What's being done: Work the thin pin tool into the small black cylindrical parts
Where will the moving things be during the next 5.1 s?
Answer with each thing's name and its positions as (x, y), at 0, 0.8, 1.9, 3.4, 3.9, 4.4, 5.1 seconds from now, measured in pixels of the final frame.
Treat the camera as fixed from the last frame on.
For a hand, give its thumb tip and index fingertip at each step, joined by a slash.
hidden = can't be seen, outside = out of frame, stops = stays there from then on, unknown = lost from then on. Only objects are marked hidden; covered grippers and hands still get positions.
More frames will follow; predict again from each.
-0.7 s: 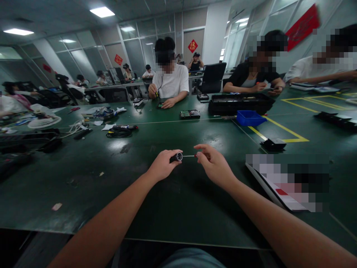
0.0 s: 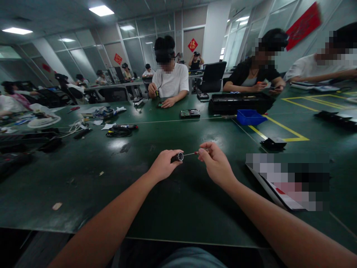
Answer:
thin pin tool with red handle: (193, 153) (196, 151) (197, 146) (194, 150) stops
black cylindrical part with silver rim: (178, 157) (177, 156) hidden hidden hidden hidden (154, 142)
left hand: (181, 162)/(184, 153) (180, 161)/(182, 153) (195, 160)/(195, 159) unknown
right hand: (199, 149)/(199, 148) (206, 143)/(203, 146) (205, 144)/(201, 143) (201, 146)/(198, 147) stops

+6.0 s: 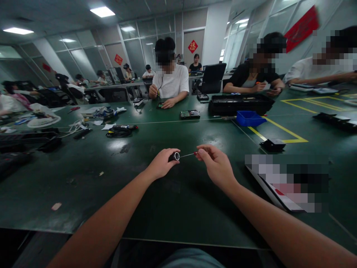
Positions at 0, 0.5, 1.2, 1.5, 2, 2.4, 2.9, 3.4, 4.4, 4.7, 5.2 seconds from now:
black cylindrical part with silver rim: (175, 156) (176, 155) (175, 156) (174, 155) (177, 158) (177, 158) (180, 157) (179, 159) (174, 154) (174, 160) (159, 152)
left hand: (179, 161)/(181, 152) (180, 160)/(182, 152) (179, 160)/(181, 152) (178, 160)/(180, 151) (180, 163)/(183, 154) (181, 163)/(184, 154) (183, 162)/(186, 152) (183, 163)/(185, 152) (179, 159)/(179, 152) (182, 163)/(182, 159) (185, 168)/(185, 166)
right hand: (199, 149)/(196, 149) (199, 149)/(196, 149) (195, 149)/(200, 164) (195, 151)/(196, 158) (198, 148)/(193, 154) (199, 150)/(196, 149) (206, 143)/(202, 149) (206, 144)/(202, 148) (202, 147)/(200, 150) stops

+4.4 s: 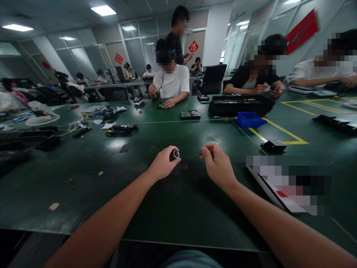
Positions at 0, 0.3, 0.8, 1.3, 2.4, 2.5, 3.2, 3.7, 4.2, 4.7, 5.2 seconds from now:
thin pin tool with red handle: (196, 156) (196, 156) (196, 156) (197, 156) (195, 157) (195, 158) (194, 158) (193, 159) (194, 159) (194, 159) (190, 169)
black cylindrical part with silver rim: (175, 155) (175, 160) (160, 152) (145, 144) hidden hidden hidden (58, 152) (142, 144) (180, 160) (178, 159)
left hand: (180, 160)/(180, 152) (183, 164)/(183, 159) (185, 168)/(186, 167) (148, 136)/(151, 137) unknown
right hand: (203, 148)/(201, 151) (203, 148)/(201, 151) (202, 149)/(200, 152) (201, 150)/(199, 152) (200, 150)/(197, 153) (199, 150)/(197, 153) (198, 152)/(196, 154) (198, 152)/(196, 155) (198, 152)/(196, 154) (197, 153)/(195, 155) (192, 156)/(193, 163)

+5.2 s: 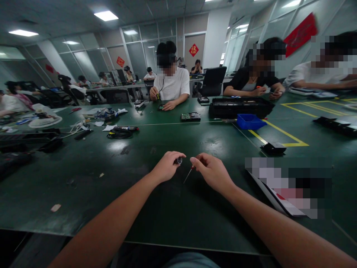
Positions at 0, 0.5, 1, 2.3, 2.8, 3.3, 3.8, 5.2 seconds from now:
thin pin tool with red handle: (190, 171) (196, 155) (196, 153) (195, 157) (196, 156) (197, 153) (197, 154) (195, 156)
left hand: (179, 163)/(186, 158) (181, 160)/(184, 152) (182, 160)/(185, 152) (182, 162)/(185, 153) (183, 162)/(185, 153) (183, 160)/(187, 150) (183, 163)/(187, 152) (182, 162)/(185, 153)
right hand: (192, 158)/(193, 165) (208, 147)/(204, 148) (206, 149)/(202, 149) (202, 150)/(197, 155) (202, 151)/(200, 152) (207, 146)/(204, 150) (207, 147)/(204, 150) (202, 151)/(198, 152)

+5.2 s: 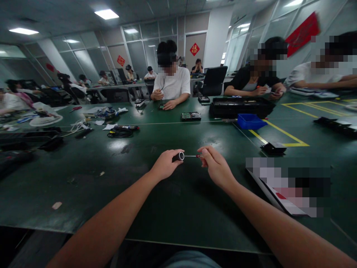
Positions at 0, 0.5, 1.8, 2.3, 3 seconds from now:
right hand: (202, 150)/(198, 151) (208, 146)/(204, 151) (205, 148)/(202, 151) stops

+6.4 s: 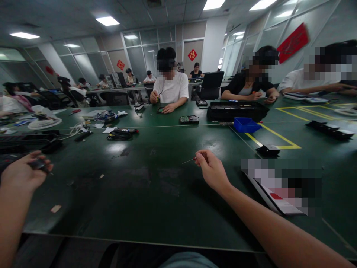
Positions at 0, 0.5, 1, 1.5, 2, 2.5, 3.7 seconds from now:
black cylindrical part with silver rim: hidden (101, 143) (160, 150) (180, 164) (176, 160) stops

